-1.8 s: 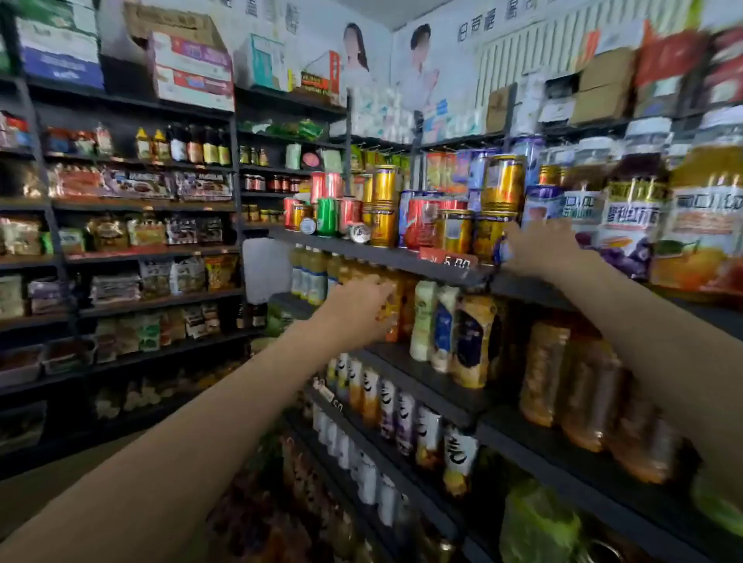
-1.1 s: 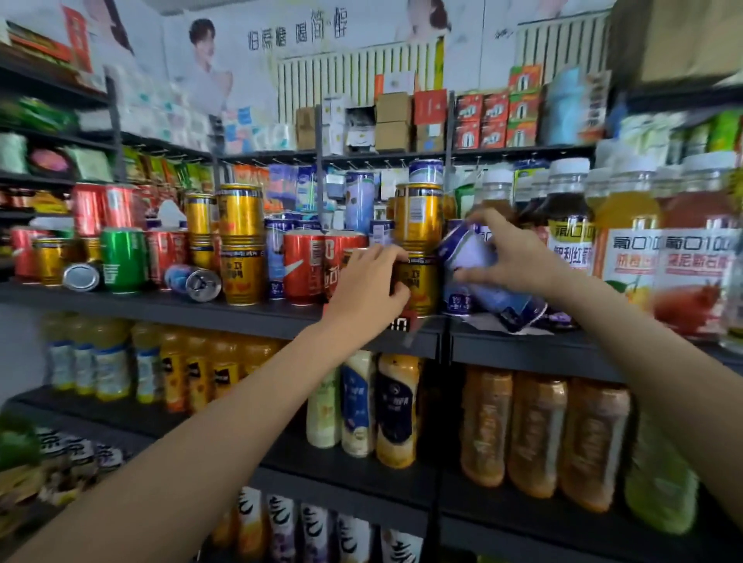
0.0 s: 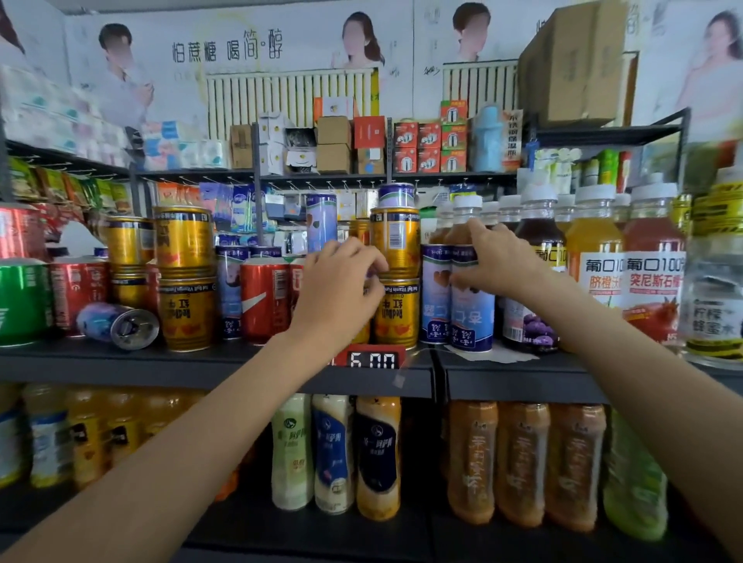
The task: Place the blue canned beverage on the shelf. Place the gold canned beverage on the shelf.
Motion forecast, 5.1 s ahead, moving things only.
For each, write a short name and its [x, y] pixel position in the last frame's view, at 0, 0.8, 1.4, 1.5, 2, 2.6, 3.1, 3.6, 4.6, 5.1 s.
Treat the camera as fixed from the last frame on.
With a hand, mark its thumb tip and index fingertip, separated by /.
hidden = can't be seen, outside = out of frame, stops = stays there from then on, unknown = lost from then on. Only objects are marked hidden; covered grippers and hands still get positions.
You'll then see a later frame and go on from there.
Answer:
blue almond drink can: [471, 300] [424, 264] [409, 281] [412, 280] [441, 292] [439, 303] [440, 294] stops
blue almond drink can: [435, 294] [435, 294] [464, 310] [476, 320] [538, 226] [485, 299] [488, 293] [458, 290] stops
gold Red Bull can: [361, 330] [361, 330] [361, 330] [361, 330] [361, 330] [361, 330] [361, 330] [340, 310] [266, 231] [332, 275]
left hand: [380, 272]/[388, 264] [453, 225]/[425, 196] [435, 240]/[404, 210] [438, 241]/[408, 211] [465, 259]/[435, 246] [448, 285]/[438, 253] [433, 250]/[429, 209] [287, 292]/[305, 274] [235, 240]/[243, 191] [284, 270]/[294, 235]
right hand: [443, 277]/[459, 235] [461, 261]/[458, 229] [463, 306]/[464, 254] [475, 339]/[474, 300] [499, 262]/[525, 231] [469, 337]/[495, 285] [470, 315]/[506, 275] [323, 291]/[358, 274] [243, 283]/[276, 196] [314, 310]/[330, 242]

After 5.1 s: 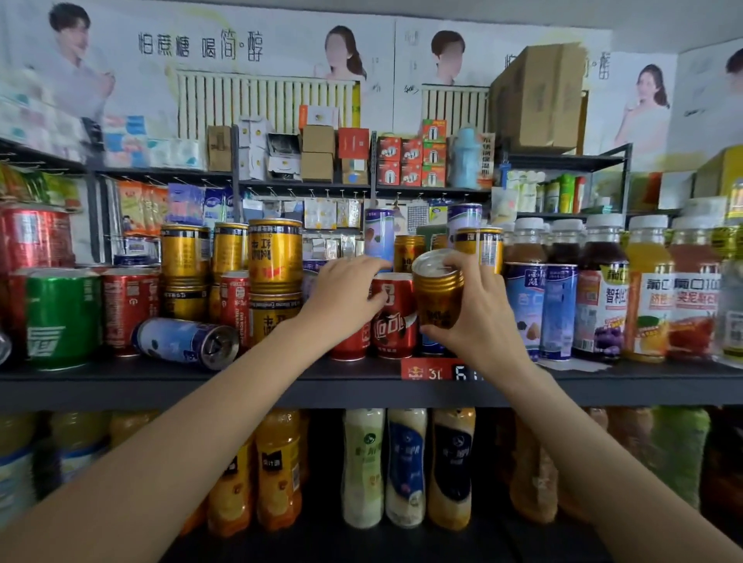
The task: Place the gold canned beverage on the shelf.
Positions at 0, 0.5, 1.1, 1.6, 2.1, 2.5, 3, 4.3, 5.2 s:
gold Red Bull can: [438, 291] [433, 323] [441, 331] [441, 331] [441, 331] [441, 331] [441, 331] [443, 328] [420, 320]
gold Red Bull can: [479, 251] [479, 251] [487, 237] [521, 223] [623, 273] [576, 334] stops
gold Red Bull can: [478, 331] [478, 331] [478, 331] [478, 331] [478, 331] [478, 331] [483, 323] [489, 305] [471, 326]
left hand: [390, 286]/[394, 252] [390, 291]/[395, 263] [438, 285]/[446, 260] [486, 205]/[480, 208] [506, 256]/[488, 247] [504, 302]/[465, 295] [518, 302]/[471, 258] [452, 315]/[453, 300] [202, 288]/[213, 250]
right hand: [422, 326]/[441, 261] [412, 314]/[442, 288] [469, 218]/[511, 195] [506, 251]/[538, 176] [585, 285]/[654, 212] [547, 342]/[596, 290] [549, 336]/[599, 275] [472, 287]/[457, 261] [266, 267]/[287, 200]

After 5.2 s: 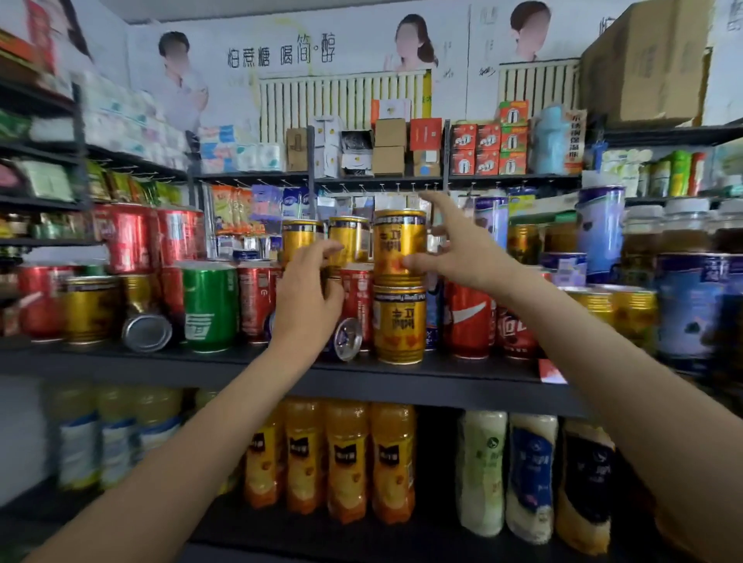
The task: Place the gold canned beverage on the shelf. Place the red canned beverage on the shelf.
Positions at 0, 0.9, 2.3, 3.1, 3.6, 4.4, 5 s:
gold Red Bull can: [399, 241] [381, 208] [628, 252] [621, 246] stops
red Coca-Cola can: [470, 319] [470, 319] [470, 319] [470, 319] [470, 319] [470, 319] [468, 259]
left hand: [332, 279]/[342, 242] [369, 199]/[344, 159] [552, 275]/[565, 281] [418, 270]/[433, 262] [342, 301]/[355, 285] [421, 303]/[394, 287] [430, 236]/[421, 225]
right hand: [397, 258]/[415, 188] [375, 250]/[408, 155] [592, 233]/[611, 192] [466, 233]/[470, 218] [362, 304]/[396, 279] [464, 282]/[481, 250] [449, 254]/[465, 192]

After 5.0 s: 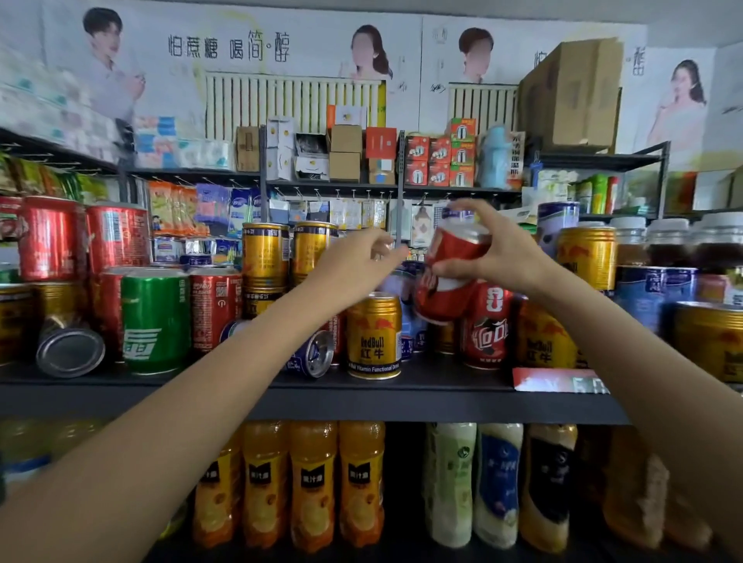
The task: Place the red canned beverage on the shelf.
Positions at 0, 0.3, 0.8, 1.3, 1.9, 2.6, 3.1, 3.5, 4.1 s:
red Coca-Cola can: [450, 270] [469, 246] [458, 243] [435, 326] [436, 324] [446, 326] [448, 320] [446, 317] [496, 323]
red Coca-Cola can: [486, 327] [486, 327] [486, 327] [491, 323] [529, 188] [511, 291] [507, 318] stops
gold Red Bull can: [442, 338] [442, 338] [442, 338] [442, 338] [442, 338] hidden hidden hidden [528, 183]
left hand: [412, 246]/[400, 234] [430, 213]/[422, 229] [462, 215]/[443, 208] [452, 314]/[456, 269] [476, 181]/[470, 187] [456, 289]/[444, 277] [445, 295]/[435, 280] [443, 291]/[432, 277] [480, 180]/[480, 188]
right hand: [431, 265]/[444, 203] [458, 239]/[488, 195] [453, 288]/[469, 203] [468, 316]/[461, 269] [516, 182]/[539, 153] [465, 305]/[486, 239] [448, 270]/[467, 259] [439, 289]/[441, 277] [547, 172]/[559, 142]

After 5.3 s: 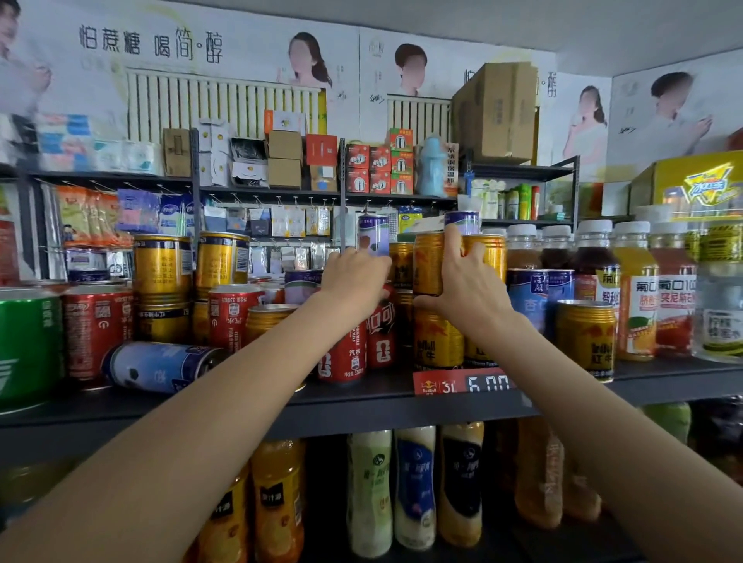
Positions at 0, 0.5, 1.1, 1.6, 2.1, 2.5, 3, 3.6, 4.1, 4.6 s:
gold Red Bull can: [439, 339] [416, 336] [420, 341] [402, 328] stops
gold Red Bull can: [479, 351] [479, 351] [479, 351] [479, 351] [479, 351] [479, 351] [479, 351] [479, 351] [479, 351] [489, 331]
gold Red Bull can: [432, 263] [410, 263] [421, 267] [410, 267] [403, 265] [402, 269] [400, 266] stops
blue almond drink can: [426, 290] [426, 290] [426, 290] [437, 320] [438, 318] [438, 317] [436, 297] [446, 234] [440, 318] [439, 325]
left hand: [391, 282]/[382, 269] [405, 262]/[391, 208] [447, 310]/[407, 221] [411, 306]/[392, 221] [406, 308]/[381, 222] [405, 310]/[381, 224] [404, 293]/[377, 215] [418, 219]/[426, 180] [467, 290]/[453, 255] [465, 292]/[445, 274]
right hand: [412, 298]/[450, 222] [394, 304]/[422, 223] [493, 253]/[468, 237] [433, 302]/[427, 260] [432, 278]/[430, 269] [428, 284]/[434, 267] [408, 241]/[428, 222] [478, 277]/[471, 254] [500, 309]/[513, 226] [481, 319]/[478, 229]

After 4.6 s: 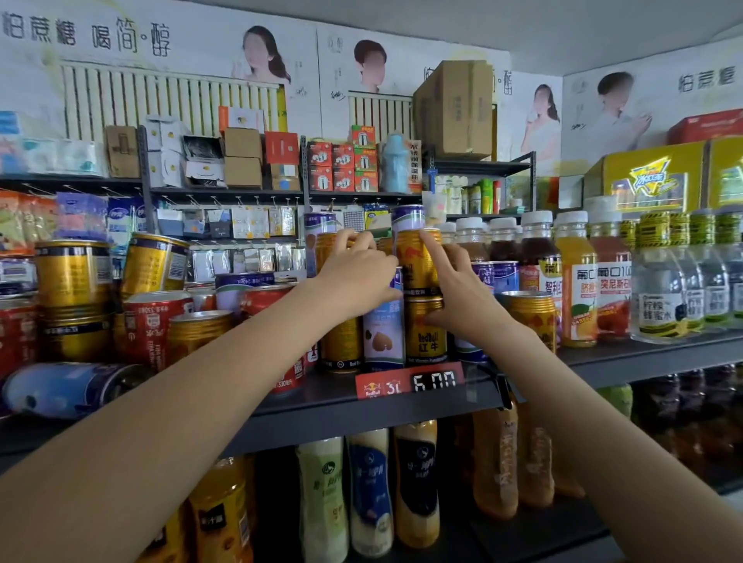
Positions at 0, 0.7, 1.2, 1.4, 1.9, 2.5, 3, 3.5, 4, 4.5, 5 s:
blue almond drink can: [505, 279] [505, 279] [505, 279] [505, 279] [505, 279] [510, 279] [558, 201] [535, 206] [566, 201] [507, 258] [501, 281]
gold Red Bull can: [529, 319] [535, 332] [572, 329] [567, 330] [507, 333] stops
gold Red Bull can: [425, 330] [450, 340] [450, 340] [450, 340] [450, 340] [450, 340] [450, 340] [450, 340] [450, 340] [450, 340] hidden
blue almond drink can: [383, 325] [382, 295] stops
left hand: [409, 289]/[390, 271] [458, 271]/[475, 246] [466, 268]/[484, 251] [467, 270]/[486, 255] [458, 276]/[481, 252] [463, 299]/[497, 283] [508, 303]/[482, 304] [468, 192]/[479, 191] [473, 248]/[478, 212] [463, 304]/[507, 287] [469, 313]/[503, 279]
right hand: [428, 315]/[420, 223] [506, 304]/[519, 297] [541, 314]/[557, 289] [533, 316]/[550, 289] [491, 301]/[498, 283] [484, 266]/[515, 264] [605, 170]/[617, 185] [577, 232]/[569, 192] [573, 183]/[591, 147] [494, 251]/[489, 219] [502, 265]/[500, 256]

